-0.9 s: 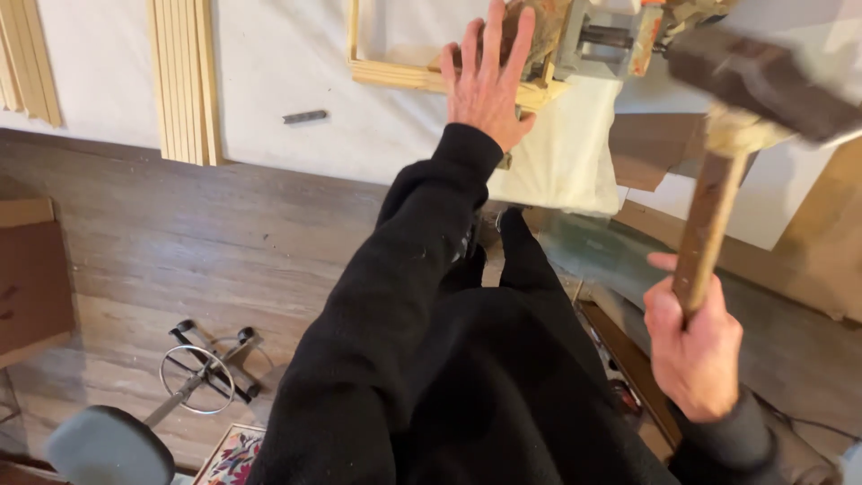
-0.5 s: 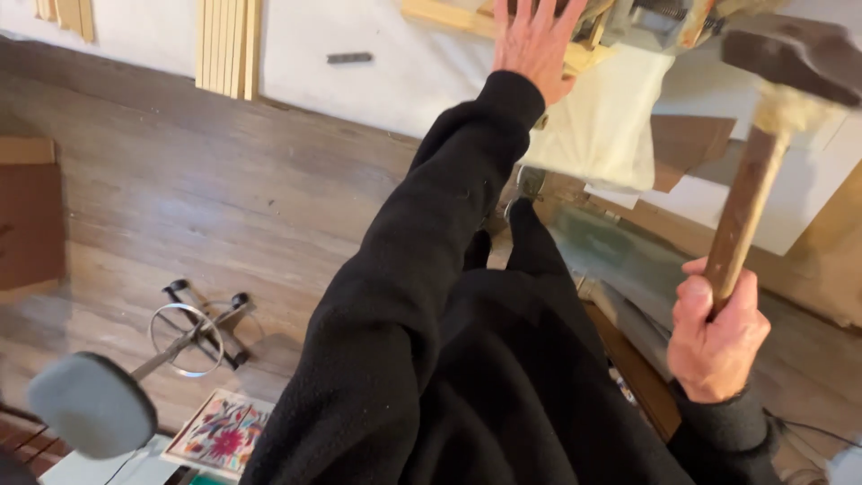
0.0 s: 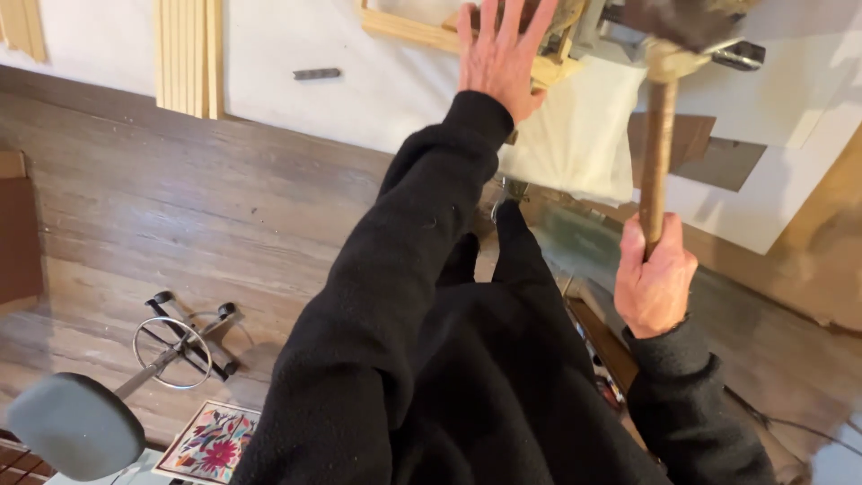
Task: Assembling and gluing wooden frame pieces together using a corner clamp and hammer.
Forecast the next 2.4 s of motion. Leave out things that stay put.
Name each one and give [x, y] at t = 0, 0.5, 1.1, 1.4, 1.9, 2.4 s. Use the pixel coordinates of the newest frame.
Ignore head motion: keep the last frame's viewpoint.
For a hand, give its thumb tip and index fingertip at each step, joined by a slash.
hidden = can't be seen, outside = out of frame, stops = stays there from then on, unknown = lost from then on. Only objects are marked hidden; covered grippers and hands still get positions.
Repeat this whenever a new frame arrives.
wooden-handled hammer: [661, 108] [591, 131] [687, 117] [706, 117] [700, 128] outside
left hand: [544, 90]/outside [534, 93]/outside [539, 87]/outside [540, 89]/outside [542, 100]/[556, 0] [570, 165]/[576, 135]
right hand: [631, 224]/[636, 223] [610, 219]/[626, 222] [626, 222]/[628, 225] [644, 221]/[647, 228] [664, 229]/[663, 236] outside

